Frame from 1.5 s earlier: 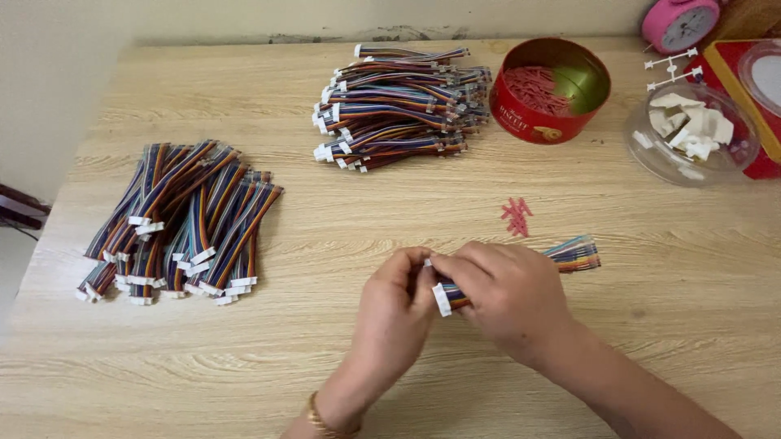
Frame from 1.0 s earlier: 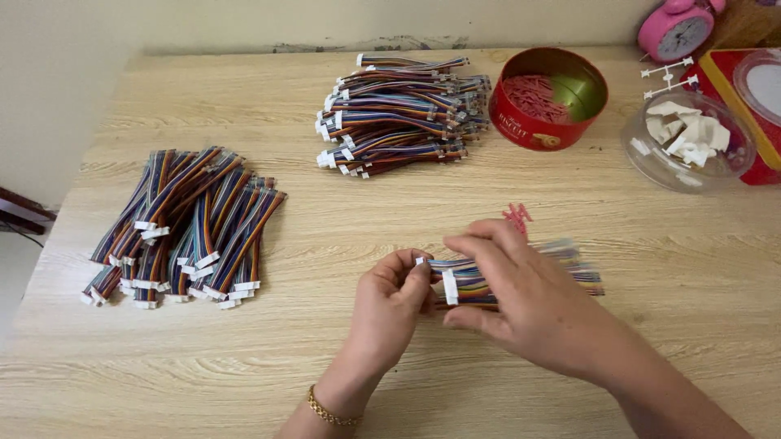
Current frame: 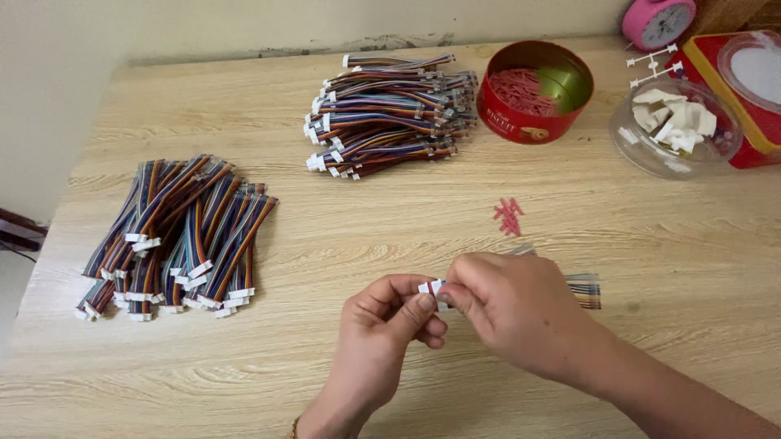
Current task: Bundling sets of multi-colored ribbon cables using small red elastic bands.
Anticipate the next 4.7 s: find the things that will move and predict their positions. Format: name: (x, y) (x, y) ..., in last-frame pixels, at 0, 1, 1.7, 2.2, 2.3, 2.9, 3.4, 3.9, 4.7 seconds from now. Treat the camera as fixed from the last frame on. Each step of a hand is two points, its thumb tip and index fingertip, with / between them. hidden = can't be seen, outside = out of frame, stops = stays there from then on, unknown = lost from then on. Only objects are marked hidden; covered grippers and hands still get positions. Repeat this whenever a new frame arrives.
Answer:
rainbow ribbon cable with wide white connector: (521, 293) (516, 289) (511, 253) (577, 210) (568, 212) (561, 221) (566, 221) (578, 233) (525, 293)
multicolored ribbon cable: (482, 268) (476, 289) (444, 291) stops
multicolored ribbon cable: hidden hidden hidden (389, 156) (395, 153) (366, 169) (384, 242) (389, 244) (450, 244)
left hand: (429, 299)/(437, 289) (421, 289)/(432, 281) (378, 281)/(373, 270) (348, 164)/(332, 155) (350, 158)/(335, 150) (324, 171)/(320, 160) (326, 272)/(319, 245) (341, 275)/(338, 258) (385, 280)/(390, 263)
right hand: (444, 293)/(459, 291) (445, 291)/(454, 285) (472, 280)/(469, 246) (541, 204)/(544, 196) (533, 207)/(533, 206) (522, 219)/(536, 219) (539, 218)/(553, 210) (528, 217)/(533, 211) (485, 259)/(474, 254)

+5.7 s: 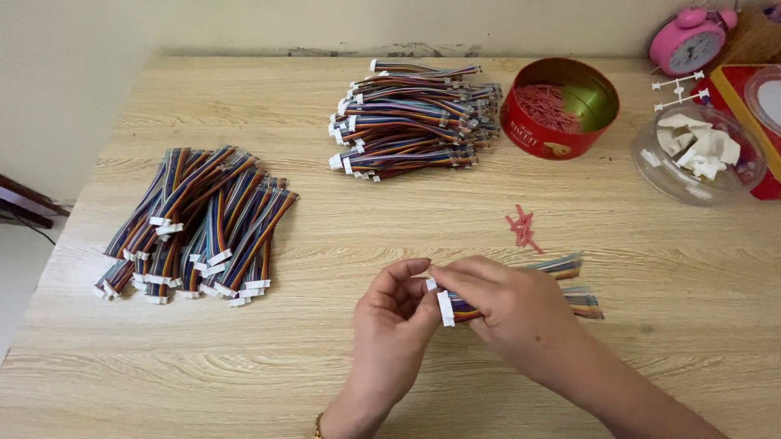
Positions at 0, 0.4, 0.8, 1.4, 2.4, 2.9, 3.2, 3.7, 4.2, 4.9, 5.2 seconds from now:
rainbow ribbon cable with wide white connector: (521, 306) (526, 304) (535, 301) (532, 304) (527, 296) (531, 298) stops
multicolored ribbon cable: (506, 274) (498, 275) (504, 271) (495, 276) (489, 273) (493, 276) (492, 274) (496, 274) (493, 280) (494, 285) (493, 286)
left hand: (436, 292)/(430, 265) (436, 291)/(427, 265) (434, 292)/(437, 273) (442, 294)/(436, 267) (430, 288)/(423, 255) (439, 295)/(427, 261) (443, 293)/(431, 264) (438, 291)/(438, 275) (431, 288)/(442, 277) (437, 294)/(446, 288) (438, 295)/(448, 287)
right hand: (462, 311)/(431, 267) (463, 324)/(440, 278) (470, 327)/(438, 278) (469, 328)/(440, 283) (466, 313)/(435, 274) (465, 320)/(441, 277) (466, 323)/(433, 279) (468, 321)/(442, 282) (463, 322)/(444, 273) (452, 319)/(448, 283) (467, 320)/(445, 281)

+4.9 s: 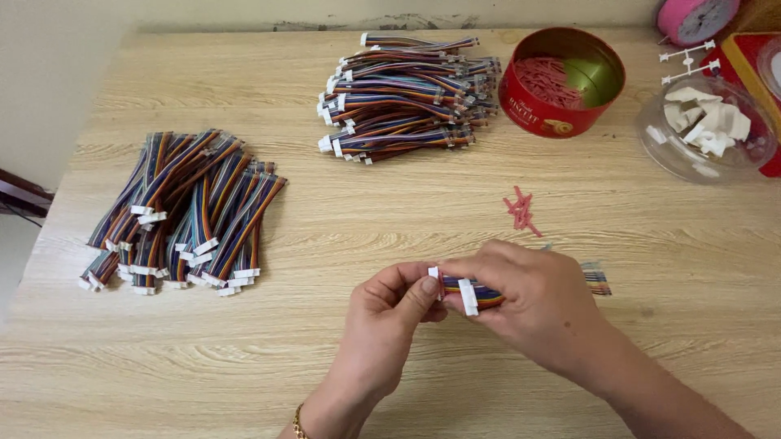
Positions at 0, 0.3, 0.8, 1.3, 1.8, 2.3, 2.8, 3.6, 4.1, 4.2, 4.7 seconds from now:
rainbow ribbon cable with wide white connector: (537, 288) (533, 289) (533, 280) (534, 296) (529, 286) (518, 298) (585, 227) (585, 246) (595, 230) (584, 253) (515, 288)
multicolored ribbon cable: (492, 270) (491, 271) (483, 266) (468, 270) (459, 277) (474, 265) (451, 244) stops
multicolored ribbon cable: hidden hidden hidden hidden hidden hidden (397, 87) (385, 109) (438, 188) (455, 199) (503, 248)
small red band: (441, 285) (440, 288) (431, 276) (427, 276) (423, 275) hidden hidden hidden hidden hidden hidden
left hand: (433, 280)/(442, 273) (434, 282)/(444, 273) (420, 275)/(430, 268) (434, 299)/(445, 290) (408, 276)/(422, 266) (425, 292)/(435, 285) (337, 101)/(337, 85) (341, 103)/(324, 98) (343, 205)/(358, 187) (367, 225)/(379, 208) (413, 269)/(415, 245)
right hand: (448, 307)/(443, 270) (463, 307)/(440, 267) (465, 289)/(472, 275) (456, 305)/(476, 302) (449, 289)/(472, 288) (445, 299)/(450, 294) (545, 215)/(552, 211) (537, 231)/(546, 227) (547, 235)/(540, 209) (535, 250)/(524, 227) (464, 300)/(436, 249)

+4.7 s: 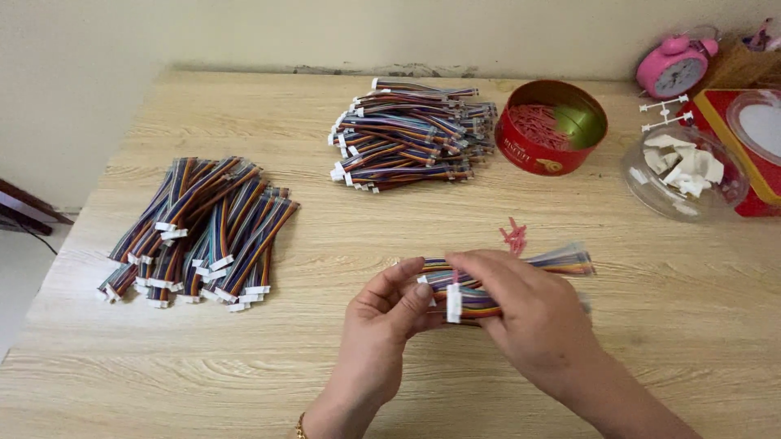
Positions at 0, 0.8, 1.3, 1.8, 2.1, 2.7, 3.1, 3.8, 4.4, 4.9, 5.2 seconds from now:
rainbow ribbon cable with wide white connector: (519, 304) (615, 312) (560, 324) (540, 325) (553, 324) (548, 330) (524, 320) (523, 315) (535, 292) (540, 293) (544, 294)
multicolored ribbon cable: (506, 268) (477, 298) (527, 291) (510, 292) (526, 288) (511, 299) (483, 299) (483, 296) (500, 281) (502, 272) (504, 269)
left hand: (423, 287)/(424, 266) (429, 290)/(424, 268) (442, 291)/(435, 260) (446, 304)/(435, 272) (445, 308)/(439, 278) (448, 323)/(434, 284) (442, 312)/(432, 284) (443, 307)/(435, 274) (435, 276)/(442, 260) (452, 289)/(459, 267) (456, 291)/(463, 275)
right hand: (471, 316)/(447, 266) (517, 333)/(534, 310) (480, 337)/(466, 272) (473, 341)/(455, 288) (474, 333)/(457, 296) (473, 354)/(449, 306) (462, 340)/(445, 301) (462, 341)/(442, 295) (470, 309)/(461, 263) (474, 317)/(461, 268) (476, 317)/(459, 270)

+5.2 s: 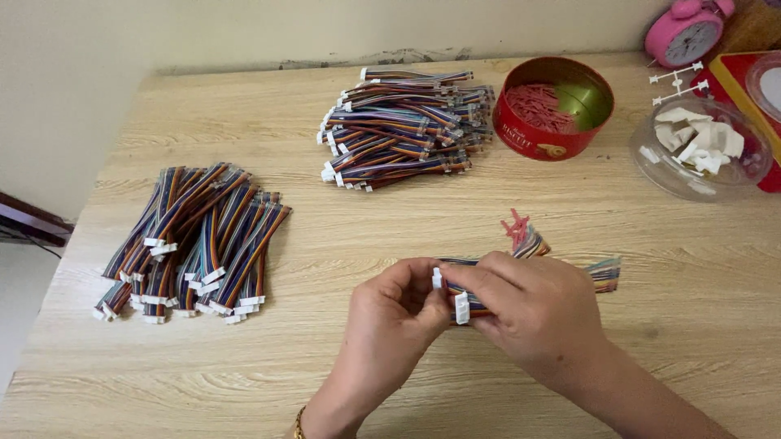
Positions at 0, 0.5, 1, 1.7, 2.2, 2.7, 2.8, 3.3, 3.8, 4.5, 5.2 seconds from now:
rainbow ribbon cable with wide white connector: (538, 291) (528, 290) (530, 292) (544, 295) (528, 302) (601, 252) (587, 251) (515, 264) (562, 282) (562, 298) (548, 302)
multicolored ribbon cable: (453, 266) (453, 266) (453, 266) (453, 266) (453, 266) (453, 266) (453, 266) (453, 266) (453, 266) (454, 274) (443, 291)
multicolored ribbon cable: (497, 266) (487, 270) (493, 267) (475, 267) (470, 269) (407, 278) (411, 277) (417, 277) (445, 266) (458, 266) (447, 284)
left hand: (448, 290)/(455, 273) (442, 292)/(450, 270) (440, 288)/(445, 272) (427, 290)/(438, 280) (431, 301)/(441, 287) (360, 253)/(345, 240) (375, 249)/(363, 235) (390, 317)/(385, 257) (371, 267)/(369, 259) (416, 284)/(407, 263) (380, 287)/(383, 277)
right hand: (470, 317)/(447, 271) (459, 318)/(440, 272) (460, 317)/(443, 273) (467, 300)/(488, 293) (458, 305)/(476, 302) (554, 246)/(557, 232) (544, 246)/(546, 231) (469, 264)/(440, 231) (519, 283)/(504, 264) (501, 293)/(494, 261) (496, 297)/(491, 285)

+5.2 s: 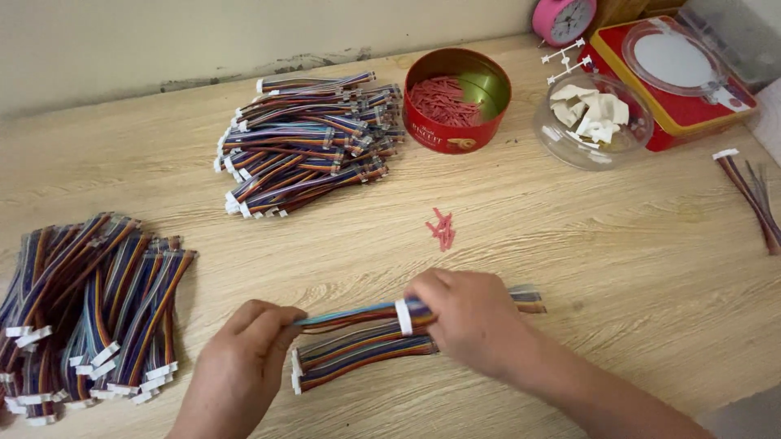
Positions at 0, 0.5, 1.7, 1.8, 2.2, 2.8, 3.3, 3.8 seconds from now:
rainbow ribbon cable with wide white connector: (471, 307) (477, 233) (535, 237) (530, 242) (494, 292) (461, 342) (460, 349) (443, 355)
multicolored ribbon cable: (364, 320) (354, 325) (345, 335) stops
multicolored ribbon cable: (364, 313) (353, 320) (345, 329) stops
multicolored ribbon cable: hidden hidden (301, 132) (300, 131) (294, 165) (394, 288) (440, 302) (427, 310)
small red band: hidden hidden hidden hidden (439, 230) (392, 330) hidden hidden
left hand: (295, 329)/(298, 317) (303, 352)/(306, 316) (223, 140)/(224, 143) (224, 142)/(223, 145) (205, 198)/(216, 180) (327, 328)/(331, 303) (371, 346)/(359, 308) (366, 344)/(351, 305)
right hand: (421, 312)/(414, 301) (430, 243)/(430, 229) (509, 232)/(501, 230) (500, 245)/(488, 236) (452, 281)/(436, 252) (410, 358)/(390, 317) (415, 365)/(368, 321) (400, 375)/(370, 332)

